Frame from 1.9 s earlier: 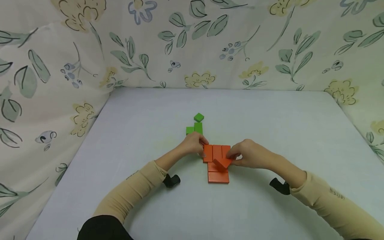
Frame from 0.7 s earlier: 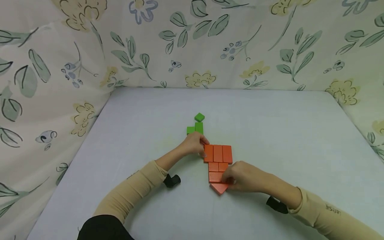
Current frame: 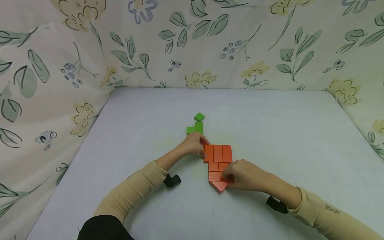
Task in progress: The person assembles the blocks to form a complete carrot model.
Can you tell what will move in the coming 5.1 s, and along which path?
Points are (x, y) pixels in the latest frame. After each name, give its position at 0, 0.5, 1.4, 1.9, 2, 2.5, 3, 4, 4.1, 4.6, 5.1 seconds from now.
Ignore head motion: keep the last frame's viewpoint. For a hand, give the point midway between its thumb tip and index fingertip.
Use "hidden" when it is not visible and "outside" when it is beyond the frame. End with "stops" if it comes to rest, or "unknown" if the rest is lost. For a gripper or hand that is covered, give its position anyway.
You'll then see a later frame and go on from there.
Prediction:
green rectangular block: (199, 128) (199, 128) (199, 127) (204, 130) (205, 129) (209, 131) (217, 137) (215, 140) stops
right hand: (227, 186) (228, 182) (202, 125) (205, 128) (205, 128) (212, 131) (220, 139) (218, 140) (219, 140) (219, 140) (213, 134)

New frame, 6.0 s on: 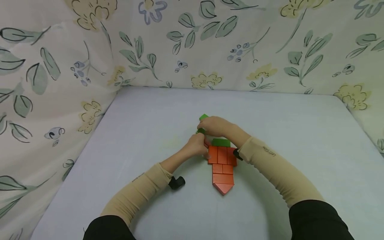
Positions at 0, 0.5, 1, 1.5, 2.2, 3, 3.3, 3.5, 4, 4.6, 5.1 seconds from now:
green square block: (200, 131) (210, 133) (211, 134) stops
green square block: (203, 117) (203, 117) (203, 117) (203, 117) (203, 117) (205, 119) (209, 122) (216, 122) (233, 131) (232, 137) (232, 136)
right hand: (202, 131) (212, 133) (212, 135) (213, 135) (213, 133) (205, 119) (210, 121) (216, 122) (234, 131) (233, 136) (232, 136)

